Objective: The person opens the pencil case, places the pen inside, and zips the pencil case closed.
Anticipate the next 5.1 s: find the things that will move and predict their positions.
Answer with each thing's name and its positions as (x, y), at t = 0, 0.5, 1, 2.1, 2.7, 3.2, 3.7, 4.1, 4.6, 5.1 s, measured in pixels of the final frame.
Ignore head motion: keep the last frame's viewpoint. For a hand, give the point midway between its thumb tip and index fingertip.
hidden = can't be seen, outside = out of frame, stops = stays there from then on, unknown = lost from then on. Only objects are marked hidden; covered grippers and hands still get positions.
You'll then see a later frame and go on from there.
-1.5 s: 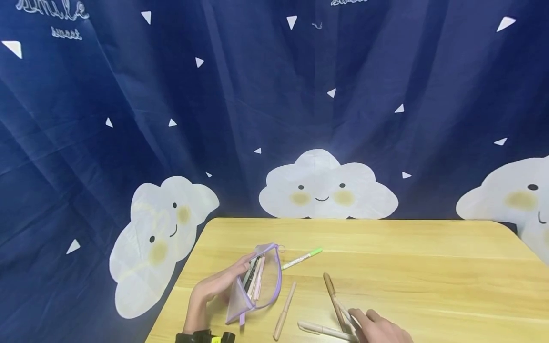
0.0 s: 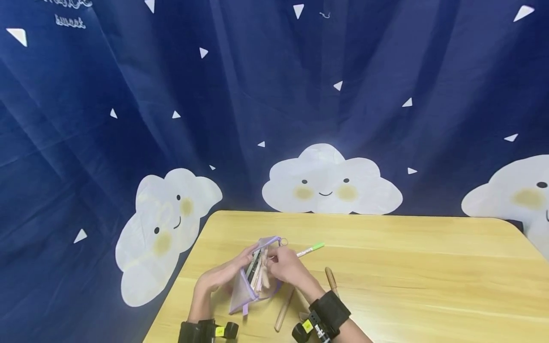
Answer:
cream pen with clip: (326, 323) (326, 323) (311, 320) (312, 297) (302, 283) (296, 289) (283, 281) (269, 270) stops
right hand: (267, 262) (287, 269) (309, 315) (308, 297) (296, 276) (287, 274) (278, 272) (272, 263) (306, 260) (328, 275)

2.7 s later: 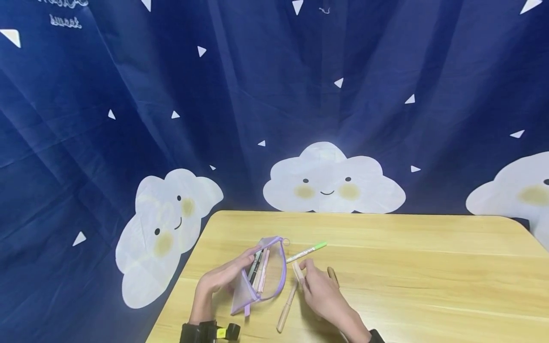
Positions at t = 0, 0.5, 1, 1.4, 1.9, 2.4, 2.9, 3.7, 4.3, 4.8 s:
cream pen with clip: (304, 284) (298, 290) (284, 282) (270, 270) (269, 271) (269, 271) (269, 271) (269, 271) (269, 271) hidden
brown pen: (333, 278) (333, 278) (333, 278) (333, 278) (332, 277) (332, 276) (335, 280) (326, 277) (308, 279) (279, 269)
right hand: (298, 276) (289, 274) (279, 272) (273, 263) (308, 260) (330, 276) (337, 290) (328, 285) (310, 285) (280, 272)

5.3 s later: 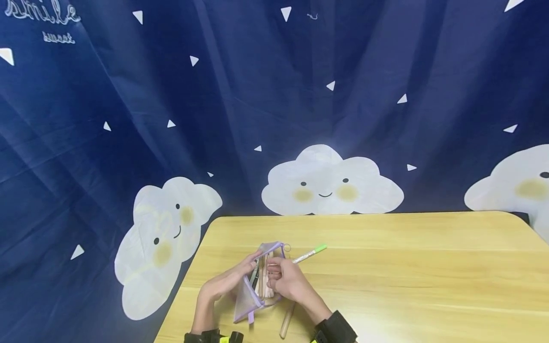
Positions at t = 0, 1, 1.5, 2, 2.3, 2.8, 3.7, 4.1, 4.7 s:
pale peach pen: (289, 315) (291, 314) (292, 295) (318, 264) (323, 263) (316, 277) (270, 281) stops
right hand: (267, 274) (287, 315) (300, 296) (315, 265) (320, 264) (314, 284) (270, 276) (301, 259) (312, 263)

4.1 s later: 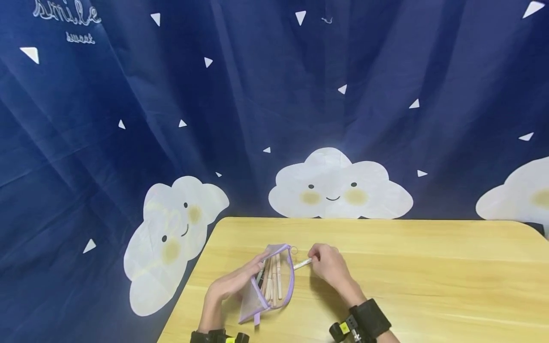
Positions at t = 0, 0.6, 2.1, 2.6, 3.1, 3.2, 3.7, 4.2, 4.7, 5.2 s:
purple mesh pencil case: (267, 283) (267, 283) hidden (268, 283) (267, 283) (267, 283) (266, 284) (270, 286) (273, 288) (274, 291)
white marker with green cap: (311, 261) (317, 265) (354, 261) (341, 271) (301, 284) (295, 284) (279, 279) (282, 280) hidden hidden
right hand: (308, 262) (318, 266) (352, 266) (338, 273) (298, 288) (292, 286) (280, 278) (301, 252) stops

